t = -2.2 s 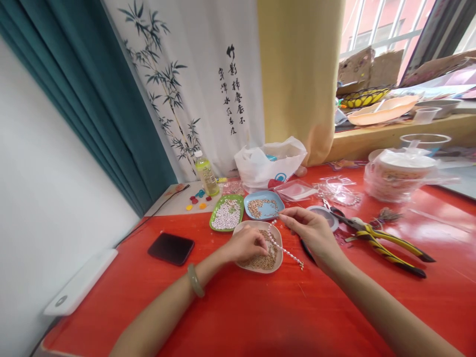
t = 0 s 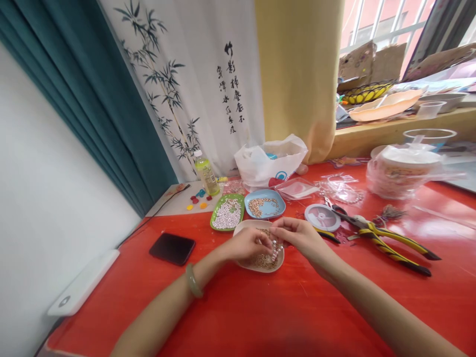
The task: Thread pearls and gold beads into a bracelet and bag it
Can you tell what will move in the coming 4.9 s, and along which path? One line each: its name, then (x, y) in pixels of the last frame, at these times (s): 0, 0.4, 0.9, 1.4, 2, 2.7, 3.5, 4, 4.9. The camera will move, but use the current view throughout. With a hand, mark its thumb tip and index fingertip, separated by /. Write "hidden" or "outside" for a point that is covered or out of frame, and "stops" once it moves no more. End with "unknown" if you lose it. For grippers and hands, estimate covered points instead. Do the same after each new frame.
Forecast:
left hand: (273, 252)/(272, 254) (265, 224)/(265, 224) (266, 226)/(266, 223) (266, 227)/(266, 224) (266, 237)/(265, 234) (230, 226)/(233, 224) (265, 226)/(263, 221) (262, 224)/(262, 218) (265, 233)/(264, 228)

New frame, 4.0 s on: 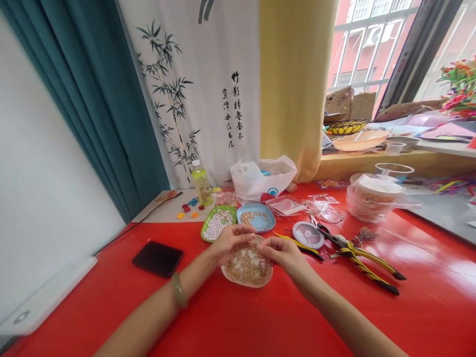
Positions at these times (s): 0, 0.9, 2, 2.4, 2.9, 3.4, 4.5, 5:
left hand: (254, 237)/(254, 231) (257, 246)/(255, 241) (247, 229)/(248, 231) (251, 273)/(256, 267) (254, 248)/(255, 249) (253, 235)/(253, 234) stops

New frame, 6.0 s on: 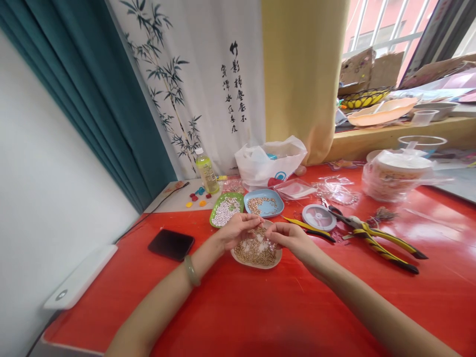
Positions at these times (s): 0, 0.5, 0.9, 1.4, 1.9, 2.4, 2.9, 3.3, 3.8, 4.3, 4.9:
left hand: (262, 222)/(263, 223) (256, 214)/(261, 216) (256, 208)/(259, 207) (264, 211)/(267, 212) (264, 211)/(267, 214) (259, 199)/(257, 199) (257, 219)/(256, 215) (260, 225)/(259, 226) (261, 227)/(260, 228) (261, 228)/(260, 229) (243, 210)/(246, 210)

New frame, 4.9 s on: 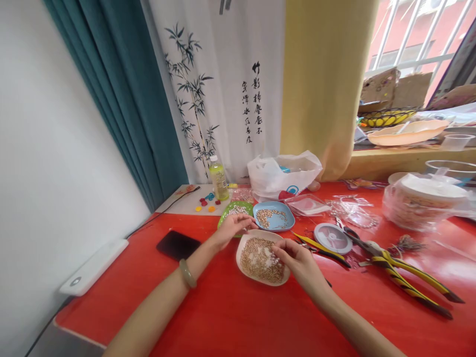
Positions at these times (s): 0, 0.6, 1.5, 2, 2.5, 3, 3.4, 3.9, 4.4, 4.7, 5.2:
pearl and gold bead strand: (276, 262) (277, 260) (278, 260) (278, 261) (276, 262) (276, 261) (276, 261) (276, 261) (278, 258) (283, 253) (288, 257)
left hand: (252, 221)/(255, 221) (243, 211)/(242, 209) (260, 213)/(260, 216) (271, 225)/(269, 226) (270, 223)/(266, 225) (270, 223)/(266, 224) (271, 223)/(266, 224) (272, 225)/(267, 226) (274, 229)/(270, 229) (280, 238)/(277, 234) (293, 244)/(288, 240)
right hand: (272, 247)/(275, 255) (274, 244)/(277, 252) (275, 244)/(277, 253) (274, 247)/(276, 254) (273, 252)/(274, 258) (273, 252)/(275, 259) (273, 251)/(274, 258) (273, 250)/(274, 257) (276, 243)/(279, 253) (285, 237)/(284, 244) (294, 231)/(292, 236)

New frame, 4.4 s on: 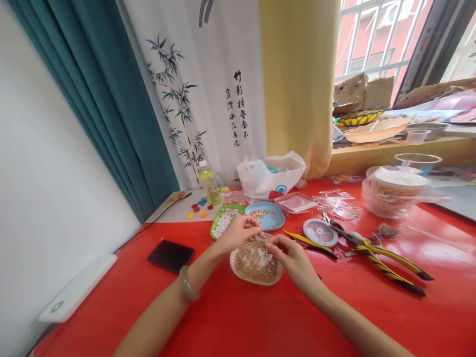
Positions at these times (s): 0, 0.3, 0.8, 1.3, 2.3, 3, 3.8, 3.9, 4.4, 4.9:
pearl and gold bead strand: (269, 256) (273, 251) (277, 254) (266, 248) (243, 241) (237, 246) stops
left hand: (263, 228)/(260, 229) (269, 236)/(267, 233) (281, 241)/(277, 237) (266, 221)/(265, 221) (255, 214)/(257, 216) (254, 211)/(257, 214) (251, 214)/(252, 216) stops
right hand: (266, 242)/(270, 251) (273, 234)/(273, 242) (281, 228)/(280, 234) (282, 227)/(279, 230) (261, 202)/(258, 203) (263, 207)/(257, 205) (262, 212)/(251, 206) (263, 213)/(252, 210) (263, 212)/(254, 210) (262, 209)/(250, 206)

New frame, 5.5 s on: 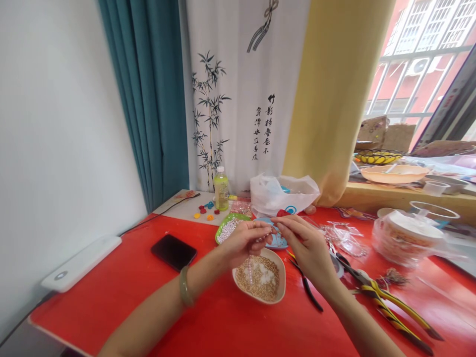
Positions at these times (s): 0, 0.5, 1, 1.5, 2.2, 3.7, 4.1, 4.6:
pearl and gold bead strand: (250, 258) (250, 259) (250, 258) (250, 257) (250, 257) (242, 252) (262, 240) (264, 239)
right hand: (280, 225)/(270, 223) (279, 221)/(272, 223) (281, 229)/(272, 224) (281, 231)/(271, 226) (283, 232)/(274, 230) (280, 230)/(275, 231) (277, 234)/(273, 235) (278, 235)/(275, 239)

